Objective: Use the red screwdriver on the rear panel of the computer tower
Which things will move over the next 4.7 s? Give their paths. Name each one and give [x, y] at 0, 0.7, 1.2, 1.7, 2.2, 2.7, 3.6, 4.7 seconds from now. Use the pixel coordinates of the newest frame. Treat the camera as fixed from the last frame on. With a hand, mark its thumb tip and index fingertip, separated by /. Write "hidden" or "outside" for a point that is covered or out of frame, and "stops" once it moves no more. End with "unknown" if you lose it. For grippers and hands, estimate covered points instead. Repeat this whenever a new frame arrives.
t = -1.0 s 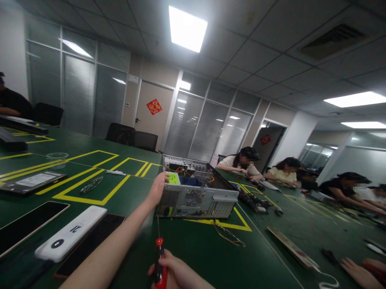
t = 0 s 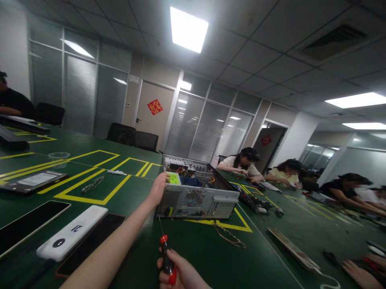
red and black screwdriver: [166, 251] [166, 251] [179, 241] [187, 233] [187, 233] [184, 228] [190, 229] [193, 230]
right hand: [165, 248]/[162, 252] [166, 244]/[158, 252] [180, 239]/[171, 242] [189, 230]/[180, 232] [190, 230]/[180, 232] [191, 243]/[179, 226] [190, 229]/[182, 233] [193, 222]/[190, 232]

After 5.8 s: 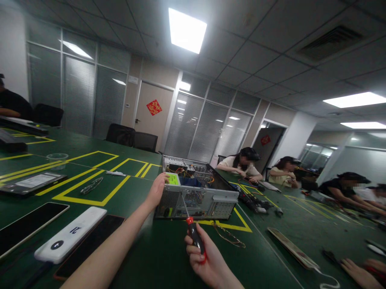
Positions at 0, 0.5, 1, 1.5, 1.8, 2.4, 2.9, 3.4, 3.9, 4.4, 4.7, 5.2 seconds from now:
red and black screwdriver: [192, 230] [191, 230] [191, 230] [193, 229] [191, 230] [194, 230] [194, 229] [194, 230] [192, 231] [173, 251] stops
right hand: [193, 224]/[190, 232] [193, 225]/[185, 231] [194, 225]/[185, 232] [193, 223]/[189, 231] [192, 224]/[187, 232] [193, 223]/[190, 230] [192, 225]/[191, 232] [193, 224]/[193, 232] [192, 223]/[187, 232] [176, 242]/[166, 255] stops

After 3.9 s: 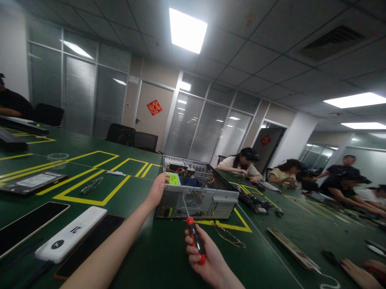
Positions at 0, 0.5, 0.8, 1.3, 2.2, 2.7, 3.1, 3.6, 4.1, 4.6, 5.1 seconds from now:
red and black screwdriver: [192, 231] [173, 251] [172, 250] [173, 250] [164, 253] [164, 253] [168, 252] stops
right hand: [192, 223]/[187, 232] [176, 243]/[166, 255] [175, 241]/[166, 253] [176, 241]/[167, 253] [167, 243]/[158, 254] [167, 244]/[160, 252] [165, 244]/[166, 252] [168, 245]/[163, 254] [171, 242]/[161, 254] [172, 243]/[161, 254] [168, 243]/[162, 255]

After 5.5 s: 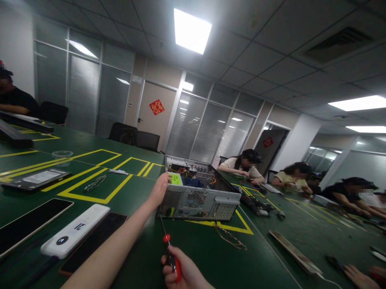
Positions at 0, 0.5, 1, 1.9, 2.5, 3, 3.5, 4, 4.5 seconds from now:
red and black screwdriver: [169, 249] [167, 250] [170, 249] [180, 231] [175, 227] [173, 233] [179, 227] [172, 226] [178, 226]
right hand: [166, 242]/[165, 253] [169, 244]/[158, 252] [170, 241]/[167, 249] [181, 222]/[173, 231] [176, 217]/[170, 228] [172, 227]/[167, 233] [177, 219]/[175, 228] [177, 247]/[165, 223] [177, 226]/[171, 229]

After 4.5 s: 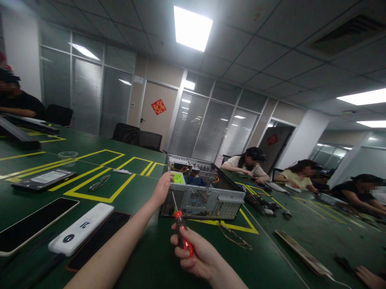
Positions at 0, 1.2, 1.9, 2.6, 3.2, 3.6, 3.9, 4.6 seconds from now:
red and black screwdriver: [181, 225] [175, 226] [181, 223] [177, 223] [171, 244] [180, 253] stops
right hand: [181, 226]/[175, 228] [180, 242]/[169, 229] [183, 230]/[177, 235] [180, 238]/[170, 230] [173, 280]/[165, 256] [177, 253]/[176, 264] stops

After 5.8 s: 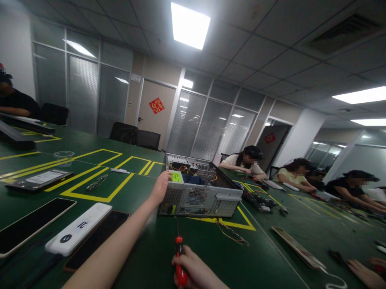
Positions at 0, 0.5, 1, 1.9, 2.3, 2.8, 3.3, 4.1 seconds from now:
right hand: [171, 259]/[174, 251] [168, 273]/[178, 238] [180, 243]/[183, 244] [174, 252]/[175, 248] [177, 256]/[178, 246] [178, 254]/[177, 244] [179, 255]/[177, 244] [176, 249]/[175, 248]

